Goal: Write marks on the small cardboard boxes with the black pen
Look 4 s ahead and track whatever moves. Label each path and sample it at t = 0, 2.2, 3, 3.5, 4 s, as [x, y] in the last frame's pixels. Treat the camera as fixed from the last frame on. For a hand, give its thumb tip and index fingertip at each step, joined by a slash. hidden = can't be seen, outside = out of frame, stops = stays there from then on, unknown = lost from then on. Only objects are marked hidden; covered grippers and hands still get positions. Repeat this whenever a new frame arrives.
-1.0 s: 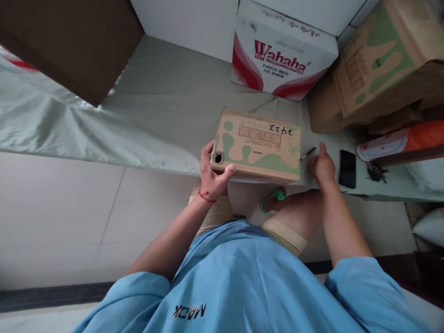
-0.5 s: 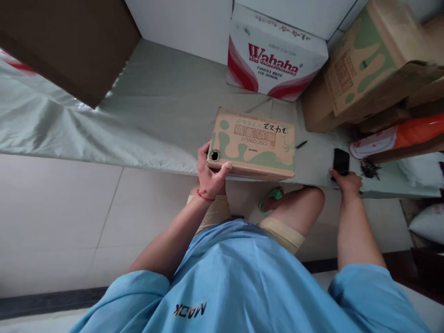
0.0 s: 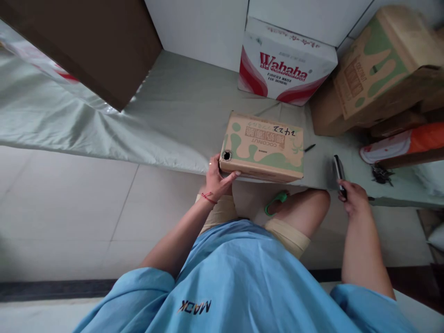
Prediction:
small coconut-print cardboard box: [264, 147] [270, 145] [272, 146] [267, 159] [273, 149]
black smartphone: [339, 176] [342, 169] [355, 171] stops
left hand: [240, 172]/[226, 156] [249, 174]/[232, 158] [249, 175]/[232, 157] [215, 188]/[215, 159] [236, 193]/[217, 147]
right hand: [336, 175]/[342, 184] [326, 176]/[345, 176] [320, 162]/[323, 158] [310, 182]/[302, 171] [308, 180]/[309, 171]

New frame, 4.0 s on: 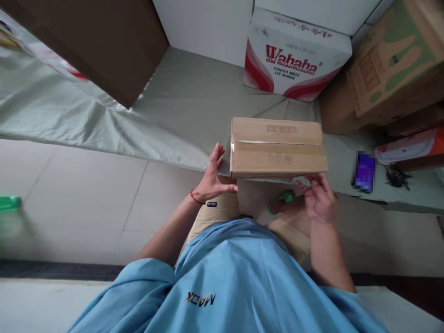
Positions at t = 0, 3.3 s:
small coconut-print cardboard box: [277, 147] [165, 34]
left hand: [237, 192]/[218, 144] [199, 111]/[191, 106]
right hand: [312, 181]/[314, 171] [353, 120]/[417, 112]

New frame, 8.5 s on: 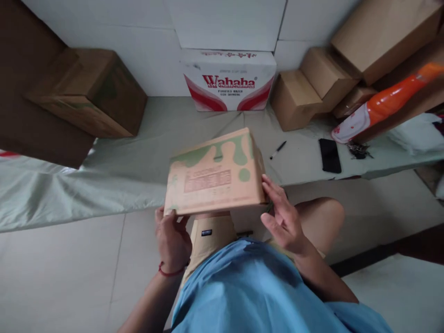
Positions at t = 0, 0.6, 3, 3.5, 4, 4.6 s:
small coconut-print cardboard box: [215, 174] [239, 183] [257, 184] [262, 205] [247, 181] [213, 191]
left hand: [175, 209]/[176, 210] [201, 224]/[198, 212] [214, 232]/[186, 212] [217, 249]/[202, 239] unknown
right hand: [262, 217]/[263, 185] [294, 200]/[293, 177] [324, 226]/[311, 195] [310, 207]/[313, 184] [290, 216]/[298, 196] [269, 234]/[269, 202]

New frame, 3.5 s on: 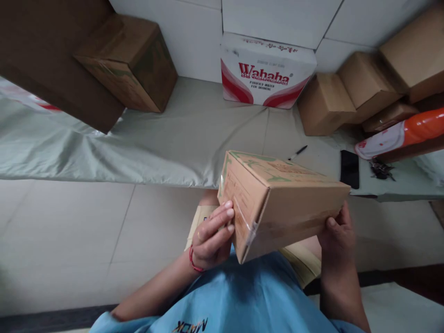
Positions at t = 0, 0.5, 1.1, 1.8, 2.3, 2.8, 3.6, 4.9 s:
small coconut-print cardboard box: [277, 203] [266, 177] [235, 180] [291, 179] [281, 184] [272, 189] [277, 188] [278, 195]
right hand: [326, 215]/[331, 193] [303, 221]/[318, 203] [284, 233]/[292, 202] [320, 211]/[337, 198] unknown

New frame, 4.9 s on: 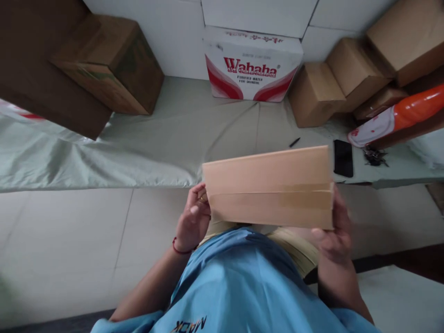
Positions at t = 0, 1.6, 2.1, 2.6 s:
small coconut-print cardboard box: [269, 188] [256, 142] [228, 109] [237, 109]
black pen: [294, 142] [294, 142] [286, 150] [333, 90]
left hand: [200, 208]/[208, 188] [258, 170]/[232, 106] [217, 110]/[200, 80] [225, 110]/[204, 79]
right hand: [313, 228]/[327, 186] [268, 164]/[262, 129] [294, 146]/[288, 141] [320, 80]/[311, 90]

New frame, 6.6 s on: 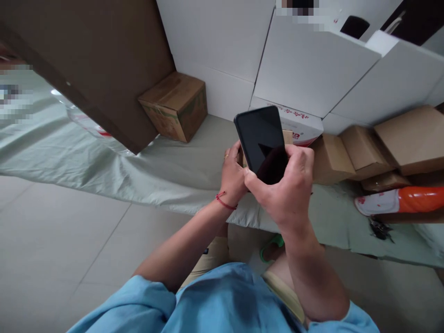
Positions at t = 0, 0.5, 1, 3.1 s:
small coconut-print cardboard box: [286, 140] hidden hidden [158, 160]
black smartphone: [262, 143] [254, 148] [332, 192] [336, 221]
right hand: [250, 170]/[277, 149] [245, 169]/[273, 149] [318, 191]/[336, 194] [201, 168]/[194, 180]

